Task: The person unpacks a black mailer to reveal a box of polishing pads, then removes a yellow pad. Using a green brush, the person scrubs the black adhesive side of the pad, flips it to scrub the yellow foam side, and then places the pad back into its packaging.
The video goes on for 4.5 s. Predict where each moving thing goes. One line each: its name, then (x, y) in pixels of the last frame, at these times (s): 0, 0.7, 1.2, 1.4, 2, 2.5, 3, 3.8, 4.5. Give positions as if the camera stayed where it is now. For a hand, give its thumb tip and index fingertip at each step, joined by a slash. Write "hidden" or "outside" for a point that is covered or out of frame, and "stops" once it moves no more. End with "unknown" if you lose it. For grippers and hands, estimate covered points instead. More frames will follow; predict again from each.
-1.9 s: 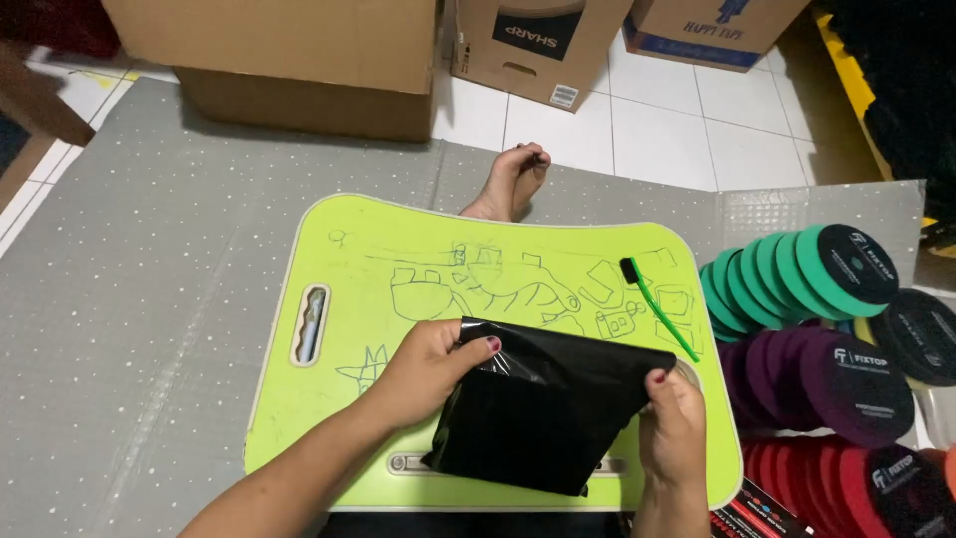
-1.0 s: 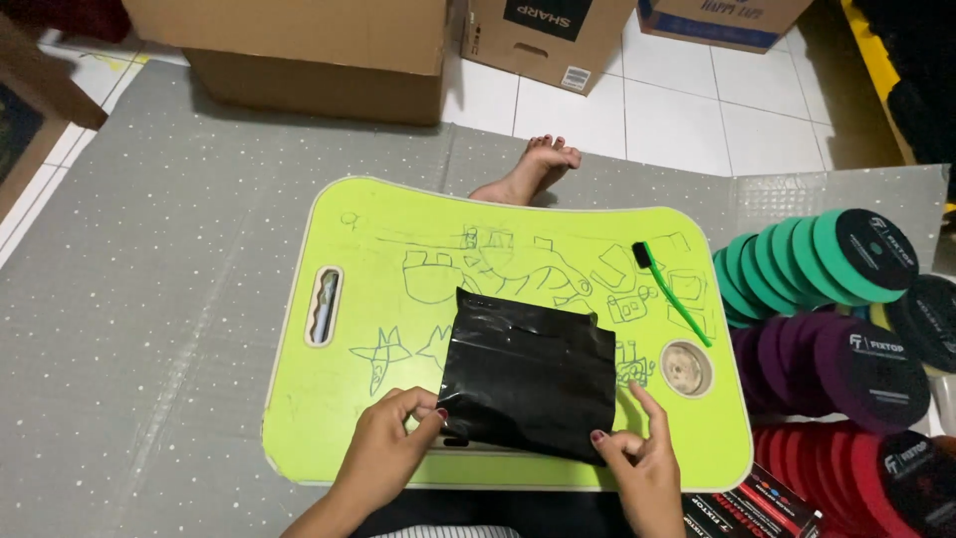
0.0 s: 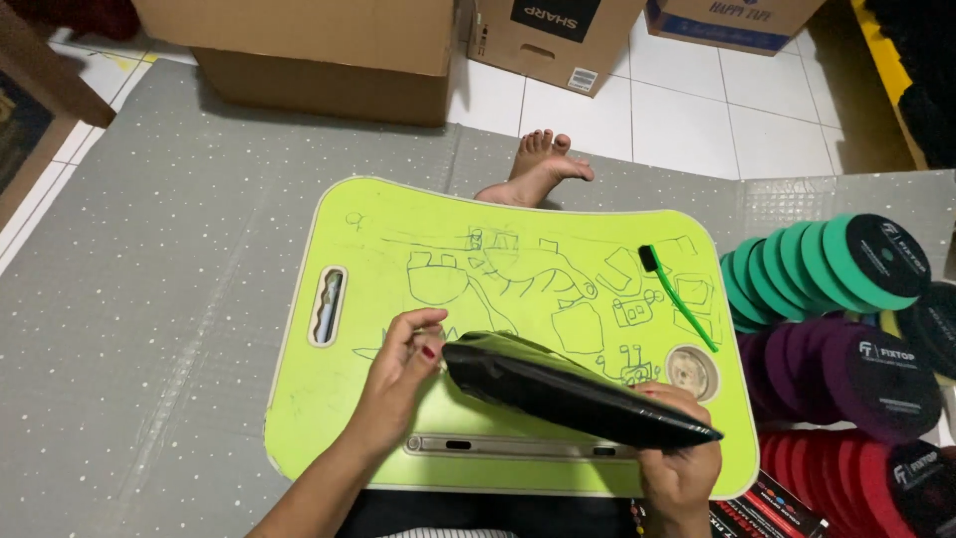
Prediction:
black plastic mailer: (568, 392) (544, 370) (562, 397) (353, 374) (151, 473) (216, 447) outside hidden hidden
black and red polishing pad box: (765, 511) (765, 511) (765, 511) (765, 511) (765, 511) (765, 511) (765, 511) (545, 482) (564, 490)
left hand: (436, 342)/(449, 312) (496, 381)/(467, 335) (418, 517)/(436, 424) outside/(158, 479) outside (186, 532)/(115, 525) outside outside/(570, 479) outside
right hand: (634, 430)/(650, 402) (591, 458)/(608, 372) (637, 479)/(643, 426) (364, 494)/(353, 438) (114, 476)/(80, 462) (204, 463)/(202, 422) outside (622, 526)/(619, 498) outside

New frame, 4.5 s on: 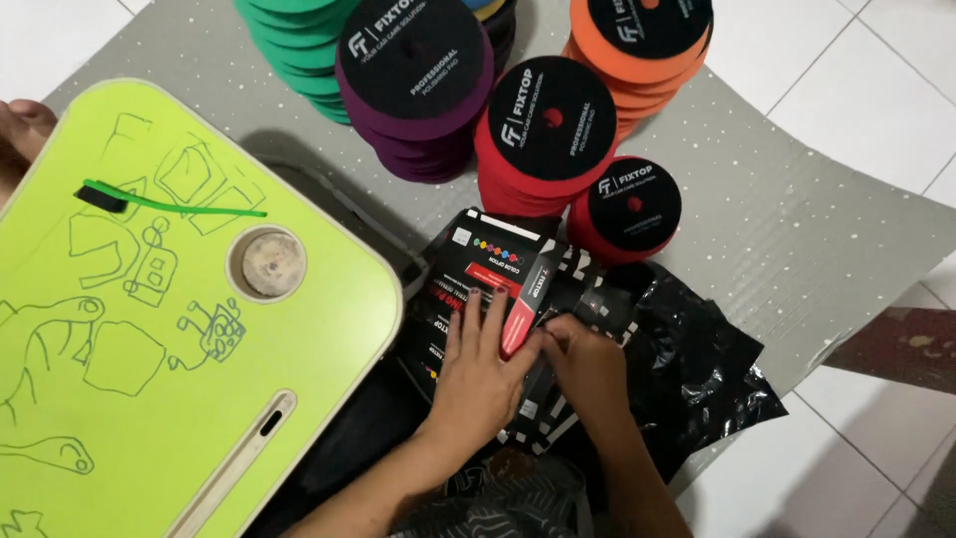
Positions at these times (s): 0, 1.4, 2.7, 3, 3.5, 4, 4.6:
black and red polishing pad box: (481, 299) (513, 306) (315, 460) (256, 395) (180, 342) (218, 373) (91, 410)
left hand: (517, 368)/(538, 335) (537, 352)/(529, 357) (251, 454)/(287, 423) outside outside/(50, 321) outside (58, 492)/(37, 444)
right hand: (543, 342)/(547, 334) (549, 344)/(585, 330) (363, 435)/(364, 333) (308, 370)/(300, 288) (288, 296)/(303, 236) (371, 310)/(371, 258) (171, 434)/(181, 352)

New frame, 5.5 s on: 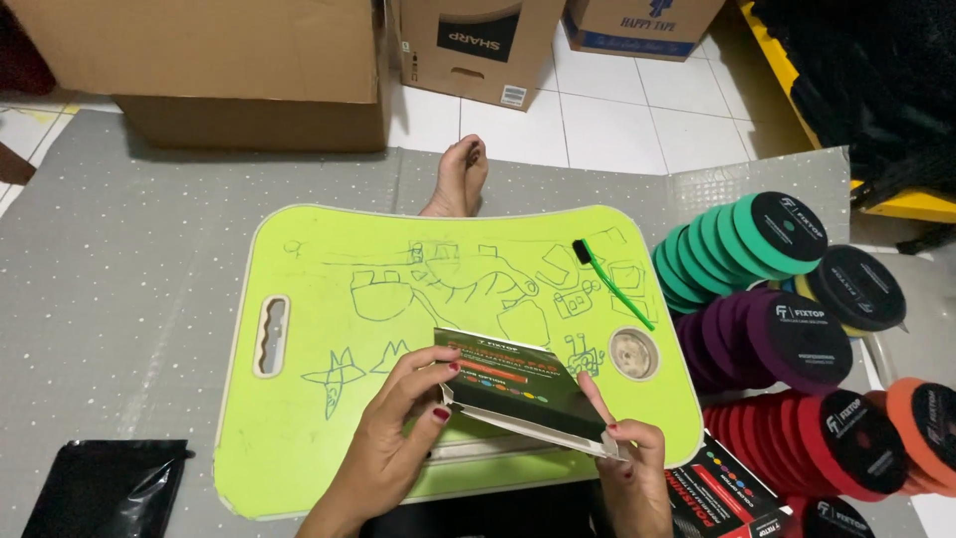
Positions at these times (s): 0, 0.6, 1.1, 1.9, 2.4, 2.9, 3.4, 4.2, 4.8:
black and red polishing pad box: (515, 392) (521, 386) (515, 378) (509, 377) (513, 373) (510, 376) (517, 376) (528, 380) (533, 377)
left hand: (447, 411)/(460, 373) (453, 422)/(463, 387) (449, 419)/(457, 383) (444, 421)/(455, 384) (448, 426)/(461, 385) (442, 419)/(450, 379) (441, 424)/(455, 386) (473, 427)/(467, 403) (487, 433)/(485, 419)
right hand: (600, 455)/(606, 431) (607, 458)/(618, 441) (618, 489)/(605, 443) (601, 469)/(607, 459) (600, 449)/(614, 444) (613, 476)/(604, 447) (602, 458)/(619, 446) (610, 435)/(639, 439) (633, 419)/(653, 424)

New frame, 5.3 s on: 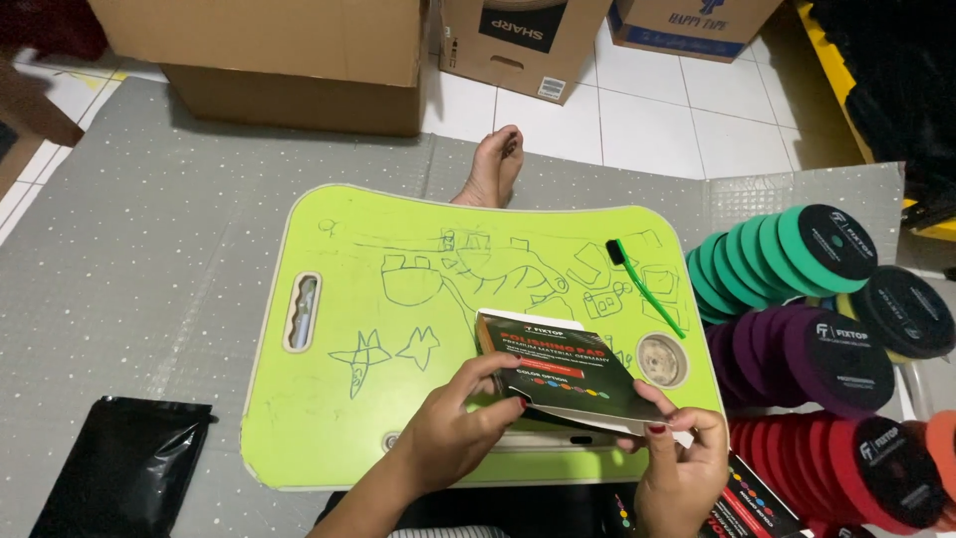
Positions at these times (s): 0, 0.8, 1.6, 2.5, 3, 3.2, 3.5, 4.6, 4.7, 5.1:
black and red polishing pad box: (557, 374) (546, 360) (551, 349) (563, 359) (559, 365) (557, 365) (555, 364) (550, 364) (559, 378) (603, 504)
left hand: (510, 417)/(521, 406) (488, 396)/(464, 359) (503, 395)/(495, 365) (510, 404)/(507, 379) (503, 400)/(500, 373) (504, 401)/(503, 374) (502, 399)/(496, 373) (523, 405)/(486, 363) (535, 420)/(496, 370) (487, 531)/(513, 475)
right hand: (652, 420)/(676, 427) (619, 444)/(646, 418) (620, 417)/(644, 402) (640, 417)/(660, 410) (656, 428)/(652, 423) (653, 433)/(639, 414) (643, 439)/(631, 424) (620, 447)/(677, 427) (627, 451)/(678, 457) outside

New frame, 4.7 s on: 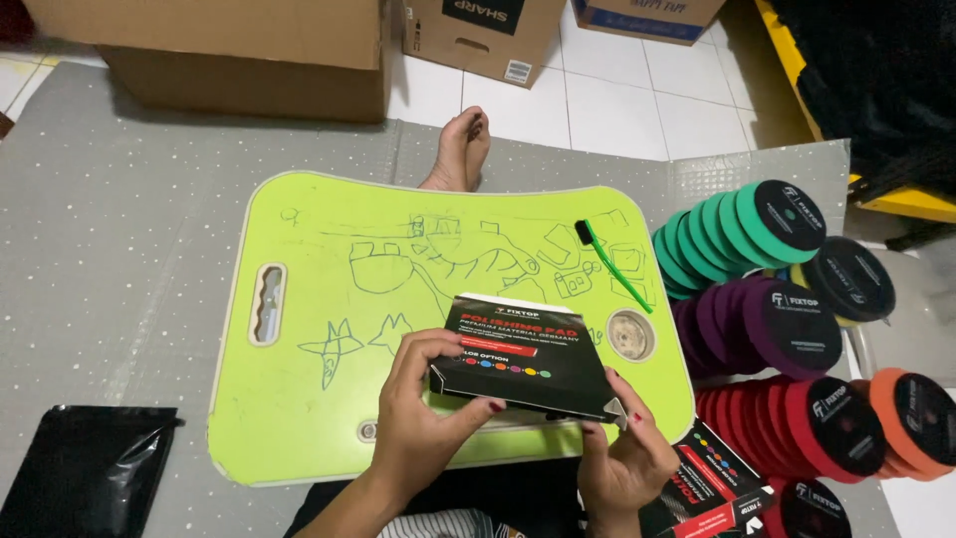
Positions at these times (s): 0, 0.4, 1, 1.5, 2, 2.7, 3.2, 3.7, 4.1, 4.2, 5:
black and red polishing pad box: (520, 359) (563, 473) outside outside outside outside outside outside outside outside outside
left hand: (499, 401)/(458, 355) (453, 509)/(476, 452) outside outside outside outside outside outside outside outside outside
right hand: (588, 424)/(634, 425) (645, 508)/(694, 512) outside outside outside outside outside outside outside outside outside

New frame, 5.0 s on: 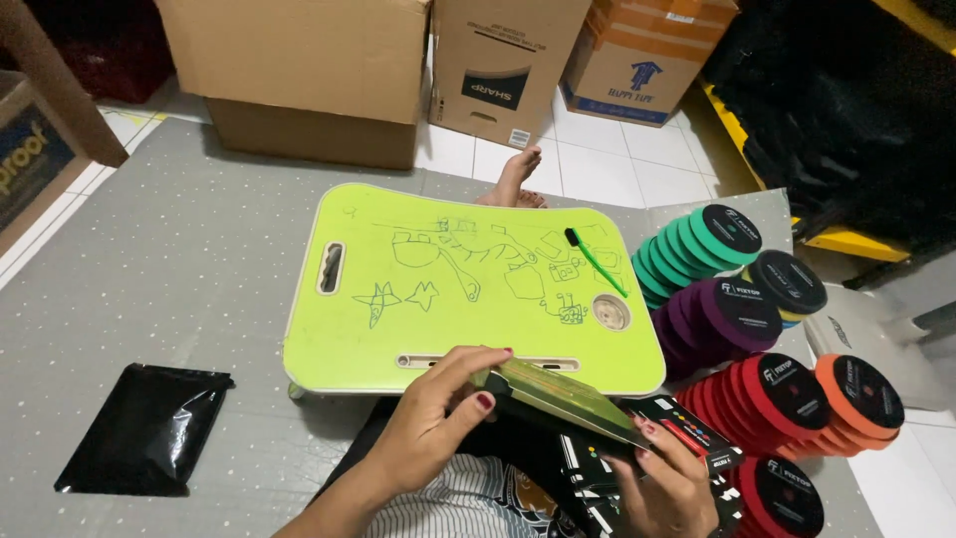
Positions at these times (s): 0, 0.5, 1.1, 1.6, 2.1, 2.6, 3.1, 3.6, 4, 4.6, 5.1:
black and red polishing pad box: (560, 403) (543, 380) (553, 373) (550, 369) (544, 356) (544, 356) (544, 354) (543, 352) (554, 370) (567, 370) (574, 326)
left hand: (489, 393)/(511, 355) (475, 399)/(497, 376) (499, 413)/(517, 389) (508, 435)/(513, 383) (509, 416)/(507, 389) (504, 410)/(497, 381) (520, 404)/(498, 368) (522, 403)/(491, 362) (494, 402)/(518, 368) (500, 393)/(516, 363) (495, 380)/(486, 315)
right hand: (610, 461)/(648, 449) (657, 442)/(633, 385) (622, 440)/(618, 416) (606, 447)/(611, 411) (599, 444)/(609, 416) (599, 442)/(609, 416) (585, 436)/(596, 409) (574, 435)/(586, 410) (622, 422)/(626, 395) (651, 417)/(642, 384) (630, 419)/(658, 367)

